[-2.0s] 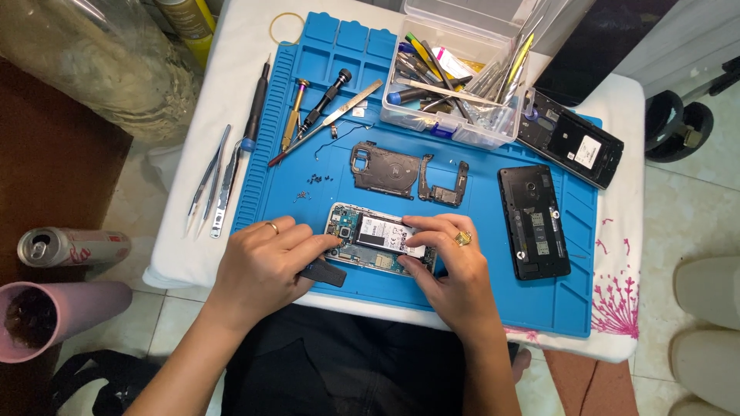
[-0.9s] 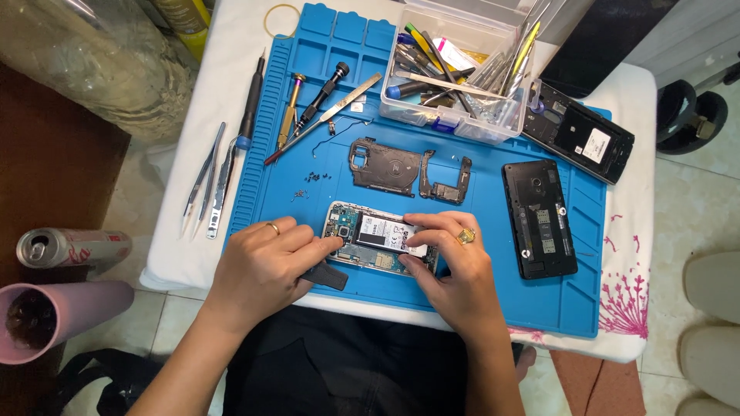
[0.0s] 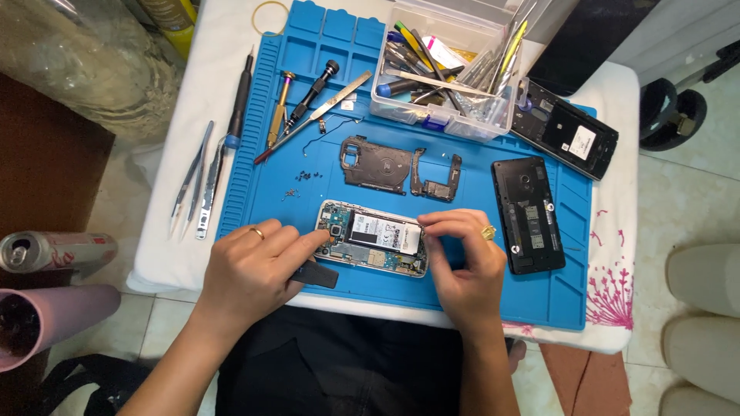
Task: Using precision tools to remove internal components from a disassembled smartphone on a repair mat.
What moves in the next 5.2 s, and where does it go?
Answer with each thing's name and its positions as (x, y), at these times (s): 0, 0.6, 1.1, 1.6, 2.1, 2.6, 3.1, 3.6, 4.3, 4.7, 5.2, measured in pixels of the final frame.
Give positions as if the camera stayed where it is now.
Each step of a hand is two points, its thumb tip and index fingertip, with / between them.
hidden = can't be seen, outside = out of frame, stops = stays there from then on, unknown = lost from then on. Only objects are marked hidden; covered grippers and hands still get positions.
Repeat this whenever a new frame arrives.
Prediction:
flat black pry tool: (314, 274) (316, 272) (327, 276) (330, 276) (331, 272) (342, 172) (363, 140) (435, 186) (404, 259) (409, 273) (409, 271)
small black speaker module: (443, 185) (443, 185) (443, 185) (443, 185) (443, 185) (443, 185) (443, 185) (447, 186) (424, 242) (424, 249) (425, 250)
left hand: (299, 244)/(320, 241) (304, 245)/(320, 243) (310, 245)/(342, 239) (311, 246)/(346, 238) (296, 251)/(348, 236) (345, 185)/(350, 144) (354, 174)/(351, 138) (421, 201)/(424, 183) (387, 267)/(384, 246) (387, 279)/(388, 258) (387, 277)/(391, 258)
right hand: (424, 230)/(421, 234) (421, 229)/(417, 225) (375, 269)/(371, 248) (375, 264)/(372, 246) (374, 267)/(374, 247) (419, 240)/(419, 227) (468, 225)/(463, 210) (480, 227)/(493, 200) (479, 224)/(481, 201) (465, 224)/(464, 204) (430, 230)/(435, 207)

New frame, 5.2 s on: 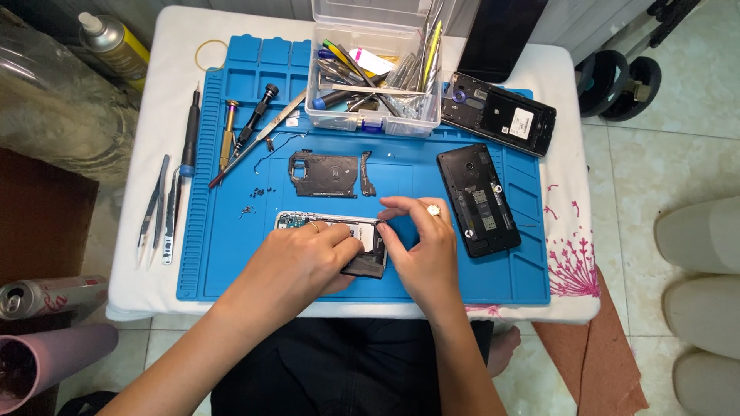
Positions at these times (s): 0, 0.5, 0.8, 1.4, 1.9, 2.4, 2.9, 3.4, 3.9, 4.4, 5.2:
flat black pry tool: (362, 267) (361, 264) (361, 264) (359, 261) (363, 231) (302, 216) (139, 159) (137, 164) stops
black precision screwdriver: (254, 118) (254, 118) (254, 118) (254, 118) (254, 118) (254, 118) (254, 118) (254, 118) (226, 86) (165, 105) (215, 130)
left hand: (345, 275)/(346, 257) (344, 272)/(345, 255) (345, 271)/(347, 254) (344, 264)/(345, 257) (351, 249)/(341, 244) (304, 233)/(306, 201) (138, 180)/(132, 143) (201, 142)/(192, 137) (233, 99)/(220, 108) (174, 110)/(158, 93) (226, 139)/(220, 140)
right hand: (380, 225)/(379, 203) (382, 249)/(374, 215) (381, 253)/(372, 227) (386, 259)/(376, 236) (369, 262)/(377, 241) (366, 262)/(377, 245) (368, 262)/(378, 250) stops

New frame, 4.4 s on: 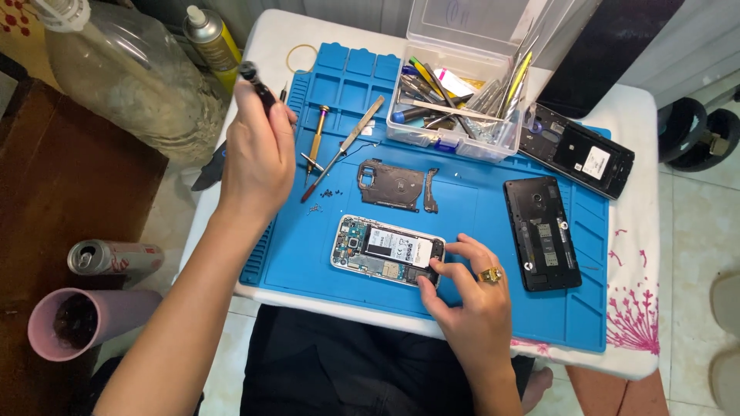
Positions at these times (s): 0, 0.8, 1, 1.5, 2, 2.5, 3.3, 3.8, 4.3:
black precision screwdriver: (269, 102) (302, 129) (274, 154) (262, 184) (264, 183) (349, 190) (440, 215) (441, 216) hidden
metal file with red handle: (343, 148) (335, 129) stops
left hand: (275, 107)/(263, 89) (310, 138)/(303, 139) (283, 149)/(291, 155) (275, 180)/(270, 177) (277, 178)/(272, 178) (367, 204)/(337, 150) (446, 232)/(448, 189) (448, 229)/(451, 191) (454, 230)/(483, 213)

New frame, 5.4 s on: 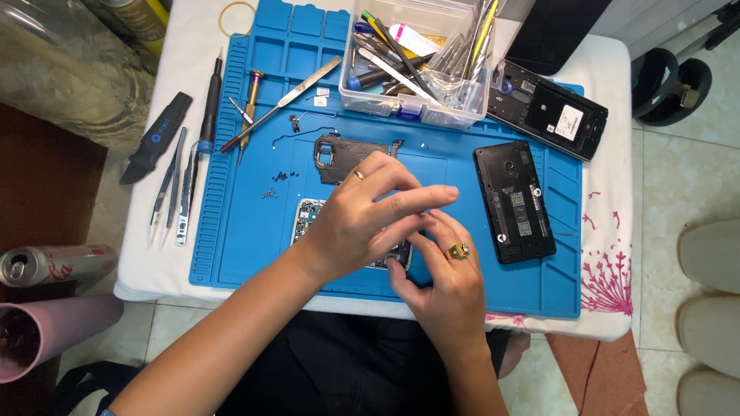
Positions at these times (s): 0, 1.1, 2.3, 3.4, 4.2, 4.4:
black precision screwdriver: hidden (263, 163) (269, 199) (363, 230) (400, 235) (407, 234)
left hand: (431, 211)/(447, 188) (271, 171)/(231, 127) (270, 204)/(232, 169) (359, 238)/(340, 199) (400, 237)/(400, 210) (405, 240)/(408, 216)
right hand: (392, 255)/(403, 232) (394, 257)/(405, 220) (395, 256)/(408, 227) (401, 257)/(406, 256) (392, 258)/(415, 226) (393, 259)/(415, 226)

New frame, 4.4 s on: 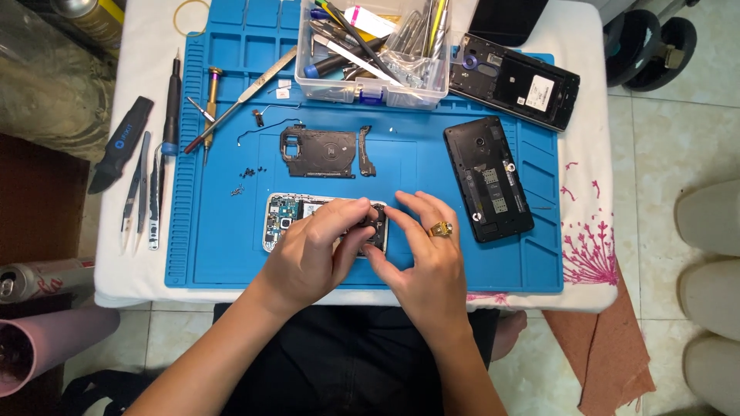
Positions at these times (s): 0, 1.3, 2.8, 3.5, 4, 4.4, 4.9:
black precision screwdriver: (370, 218) hidden hidden hidden hidden hidden (168, 161)
left hand: (371, 225)/(366, 200) (401, 226)/(415, 218) (400, 233)/(413, 226) (395, 233)/(411, 226) (400, 236)/(418, 226) (322, 216)/(307, 187) (173, 161)/(117, 126)
right hand: (367, 247)/(385, 211) (373, 239)/(384, 217) (369, 237)/(381, 222) (373, 238)/(381, 220) (372, 238)/(381, 220) (365, 243)/(373, 221) (367, 243)/(376, 215)

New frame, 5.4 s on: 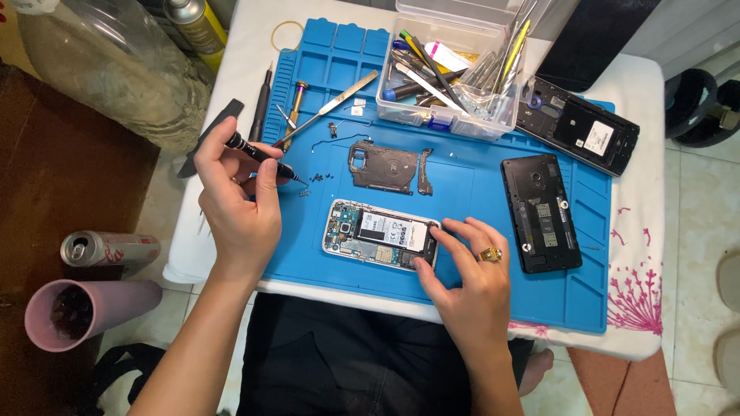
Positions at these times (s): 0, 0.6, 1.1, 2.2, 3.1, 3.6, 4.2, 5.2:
black precision screwdriver: (266, 159) (373, 215) (405, 228) (408, 234) hidden hidden hidden hidden
left hand: (268, 159)/(233, 125) (375, 224)/(354, 177) (404, 233)/(401, 189) (407, 246)/(406, 203) (458, 276)/(483, 272) (464, 275)/(481, 269) (455, 268)/(476, 269) (454, 274)/(480, 269)

